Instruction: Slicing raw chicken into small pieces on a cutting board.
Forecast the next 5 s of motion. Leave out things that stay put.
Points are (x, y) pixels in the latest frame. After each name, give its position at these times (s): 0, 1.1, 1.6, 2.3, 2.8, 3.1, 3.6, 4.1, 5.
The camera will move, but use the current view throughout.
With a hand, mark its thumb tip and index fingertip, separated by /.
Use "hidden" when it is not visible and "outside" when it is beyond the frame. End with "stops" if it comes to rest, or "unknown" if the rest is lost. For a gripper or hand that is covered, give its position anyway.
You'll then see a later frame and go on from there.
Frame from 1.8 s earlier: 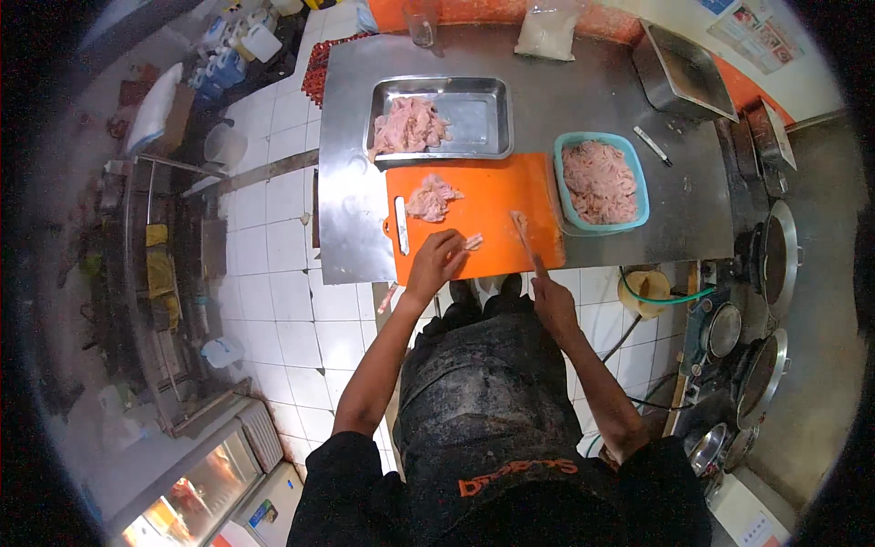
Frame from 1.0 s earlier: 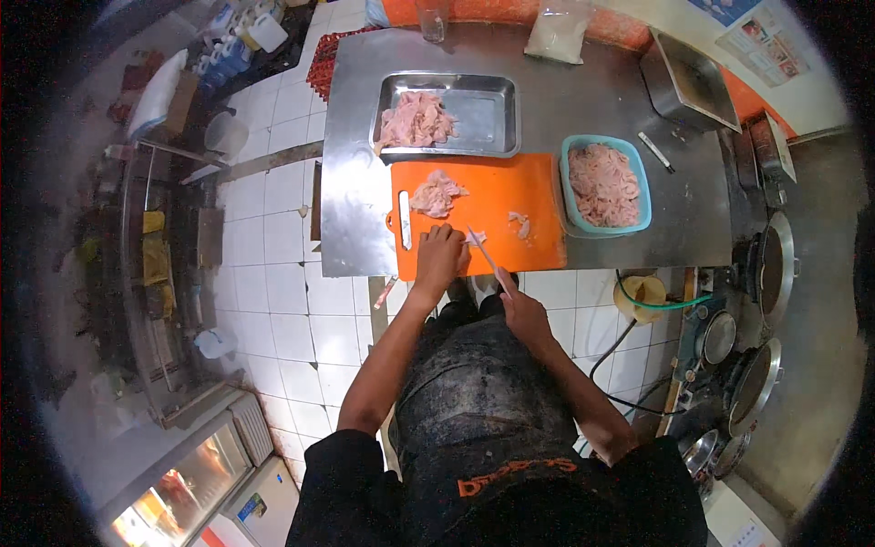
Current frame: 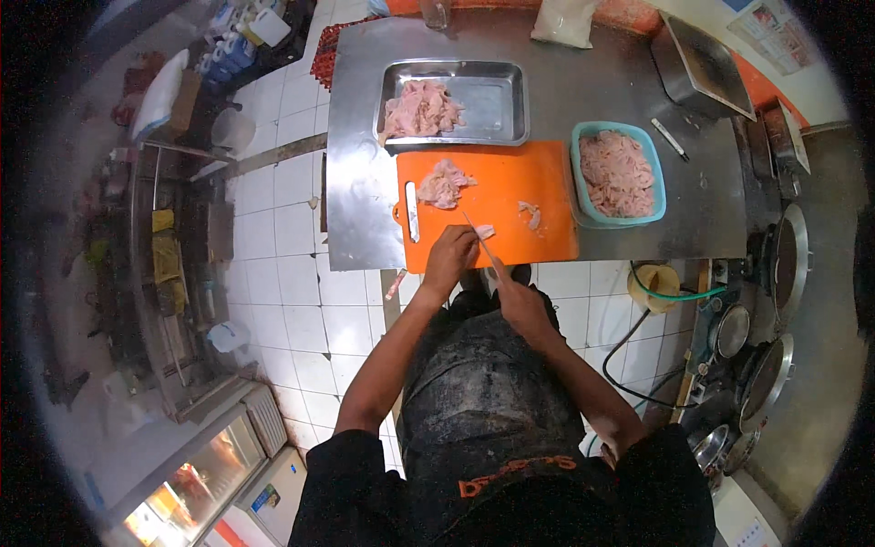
pink-handled knife: (489, 254) (558, 242) (610, 264) (658, 265) (666, 262) (654, 256) (631, 247) (559, 222) (559, 231)
small raw chicken strip: (483, 232) (508, 212) hidden hidden hidden hidden hidden hidden hidden
small clump of chicken bits: (530, 215) (530, 215) (558, 203) hidden hidden hidden hidden hidden hidden
raw chicken piece: hidden hidden hidden hidden hidden hidden (476, 165) (516, 204) (532, 203)
left hand: (471, 246)/(474, 235) (503, 223)/(507, 210) (556, 206)/(558, 199) (535, 204)/(541, 199) (455, 168)/(456, 159) (434, 157)/(429, 148) (477, 170)/(477, 149) (509, 218)/(514, 195) (518, 210)/(513, 198)
right hand: (500, 286)/(499, 252) (559, 275)/(569, 245) (604, 299)/(616, 275) (651, 293)/(663, 271) (660, 289)/(671, 268) (651, 281)/(660, 257) (626, 275)/(639, 249) (560, 259)/(567, 236) (559, 263)/(565, 242)

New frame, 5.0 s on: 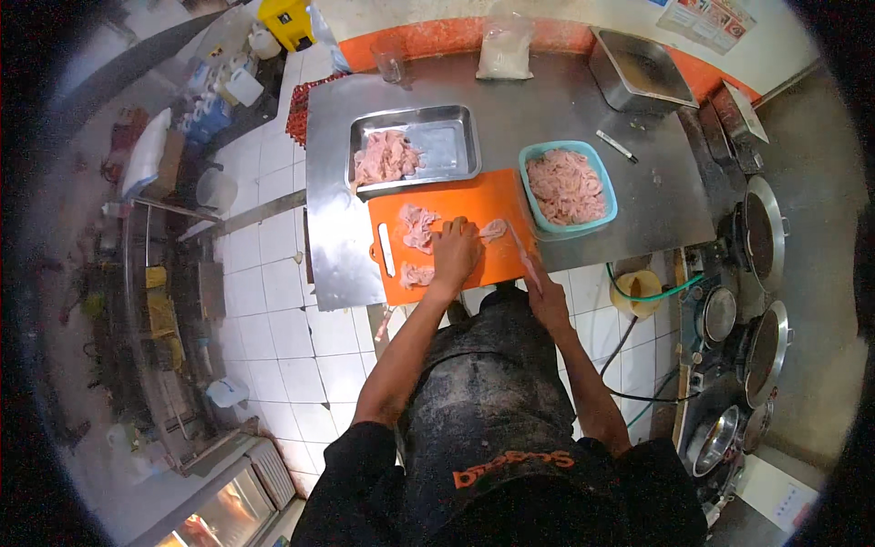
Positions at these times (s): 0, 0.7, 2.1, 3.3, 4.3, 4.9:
pink-handled knife: (522, 252) (539, 253) (507, 265) (518, 278) (477, 264) (488, 283)
raw chicken piece: (491, 230) (508, 218) (495, 245) (488, 247) (482, 251) (479, 254)
left hand: (479, 238)/(473, 229) (501, 222)/(496, 219) (477, 256)/(472, 253) (466, 261)/(465, 252) (470, 267)/(469, 259) (465, 265)/(463, 260)
right hand: (527, 281)/(530, 261) (541, 277)/(549, 254) (517, 295)/(519, 271) (528, 313)/(533, 284) (486, 292)/(485, 265) (496, 307)/(496, 280)

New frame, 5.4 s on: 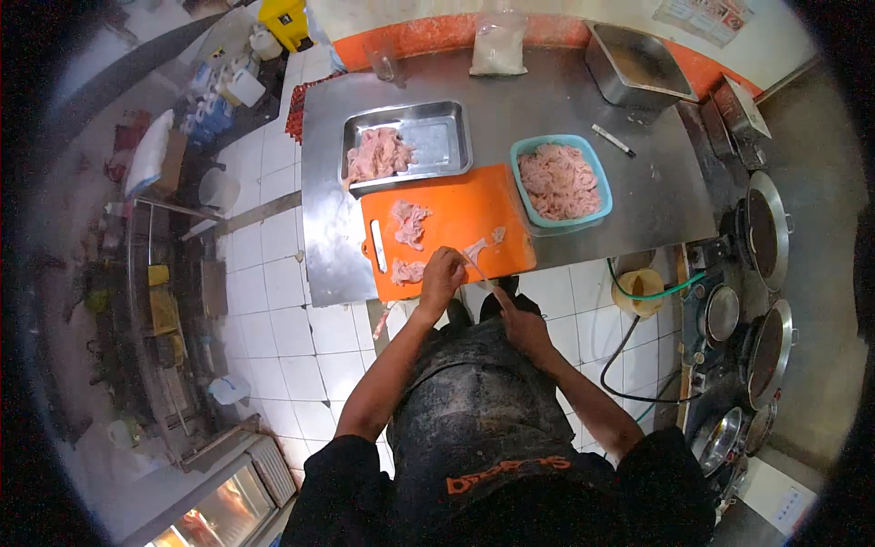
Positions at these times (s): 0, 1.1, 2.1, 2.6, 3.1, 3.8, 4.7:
pink-handled knife: (492, 287) (534, 273) (538, 261) (525, 252) (513, 285) (534, 269) (508, 272)
raw chicken piece: (474, 250) (489, 219) hidden hidden hidden hidden hidden
long raw chicken strip: (407, 272) (407, 272) (418, 269) (471, 234) (475, 243) (478, 244) (493, 237)
left hand: (459, 262)/(458, 256) (495, 231)/(491, 230) (415, 259)/(407, 260) (455, 229)/(449, 226) (458, 247)/(456, 242) (469, 256)/(457, 247) (489, 242)/(489, 238)
right hand: (506, 309)/(507, 280) (539, 309)/(547, 283) (541, 294)/(545, 270) (530, 288)/(531, 262) (528, 311)/(526, 287) (533, 292)/(537, 266) (516, 295)/(519, 271)

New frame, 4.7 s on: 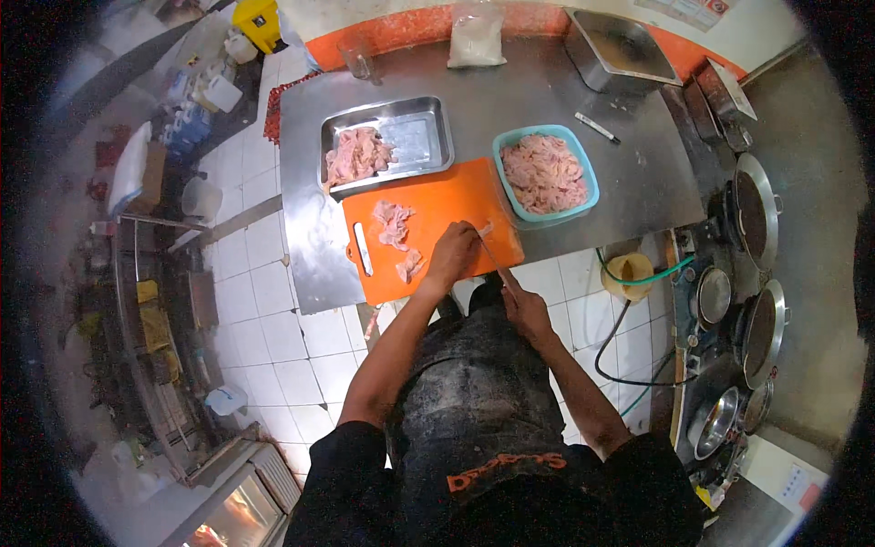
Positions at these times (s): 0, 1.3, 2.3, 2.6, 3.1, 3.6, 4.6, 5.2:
pink-handled knife: (498, 267) (482, 276) (501, 282) (475, 274) (510, 270) (543, 266) (546, 247) (519, 240)
long raw chicken strip: (481, 232) (476, 237) (467, 245) (471, 243) (473, 237) (484, 219) hidden hidden
raw chicken strip: (409, 265) (409, 265) (409, 265) (409, 265) (409, 265) (409, 265) (443, 240) (461, 239)
left hand: (478, 238)/(478, 234) (457, 252)/(457, 245) (432, 246)/(426, 234) (444, 247)/(440, 236) (470, 238)/(470, 220) (493, 220)/(491, 218) (448, 227)/(443, 226) (458, 240)/(446, 232)
right hand: (506, 290)/(509, 265) (491, 297)/(494, 273) (511, 308)/(514, 281) (492, 301)/(492, 276) (515, 285)/(517, 257) (551, 300)/(555, 270) (555, 281)/(559, 256) (519, 264)/(521, 241)

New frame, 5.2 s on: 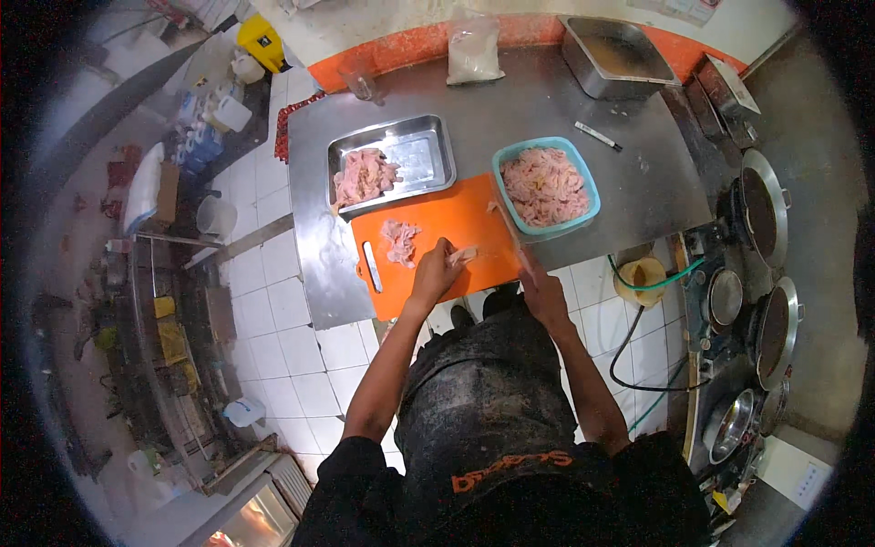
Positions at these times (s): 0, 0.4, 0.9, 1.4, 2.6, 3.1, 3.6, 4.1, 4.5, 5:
pink-handled knife: (520, 253) (556, 242) (585, 249) (536, 239) (493, 279) (485, 274) (487, 265) (494, 276) (472, 284) (479, 291)
raw chicken strip: (462, 256) (451, 262) (451, 262) (443, 263) (457, 256) (466, 248) (476, 244) (467, 251) (456, 255) (451, 253)
left hand: (461, 257)/(449, 249) (464, 233)/(454, 212) (523, 184)/(522, 171) (439, 261)/(422, 249) (442, 262)/(437, 259) (464, 255)/(465, 248) (469, 250)/(469, 246) (459, 270)/(454, 261) (448, 268)/(445, 260) (443, 257)/(441, 247)
right hand: (521, 276)/(522, 254) (551, 270)/(559, 244) (580, 276)/(593, 255) (534, 262)/(541, 237) (499, 299)/(496, 276) (491, 296)/(490, 271) (494, 287)/(492, 262) (508, 304)/(508, 279) (484, 308)/(480, 281) (489, 316)/(486, 289)

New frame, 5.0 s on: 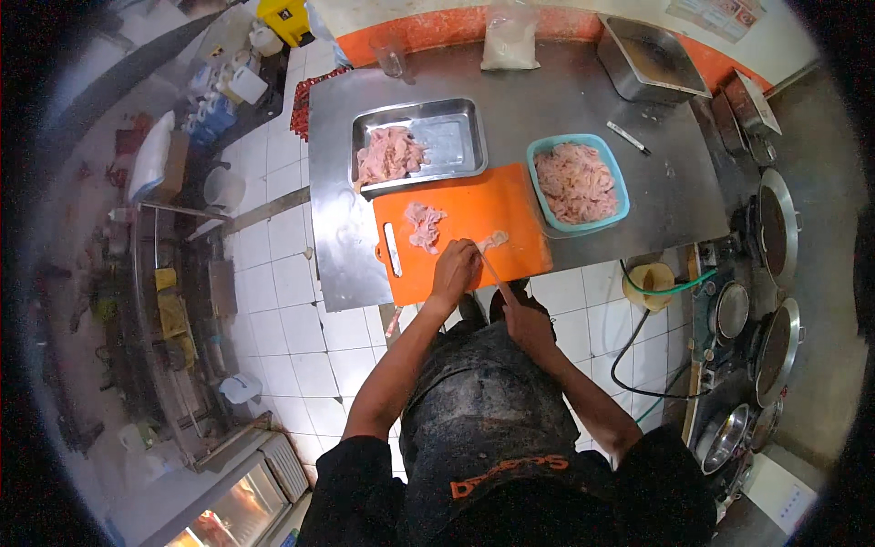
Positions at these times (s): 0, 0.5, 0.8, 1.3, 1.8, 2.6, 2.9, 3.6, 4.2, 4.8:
pink-handled knife: (498, 280) (506, 291) (510, 283) (486, 285) (470, 267) (472, 267) (473, 272) (505, 291) (541, 247) (547, 249)
raw chicken strip: (489, 242) (488, 241) (473, 250) (478, 244) (474, 246) (475, 245) (475, 247) (484, 250) (494, 243) (479, 252)
left hand: (474, 245)/(474, 234) (474, 250)/(473, 247) (458, 267)/(452, 252) (464, 261)/(460, 254) (462, 262)/(458, 255) (459, 261)/(456, 256) (461, 262)/(457, 257) (456, 252)/(450, 249) (461, 253)/(464, 238) (474, 253)/(475, 249)
right hand: (506, 307)/(506, 279) (511, 313)/(511, 285) (522, 313)/(520, 285) (494, 308)/(491, 279) (479, 292)/(476, 261) (479, 290)/(475, 258) (478, 291)/(473, 259) (522, 316)/(520, 291) (543, 285)/(545, 257) (554, 286)/(556, 257)

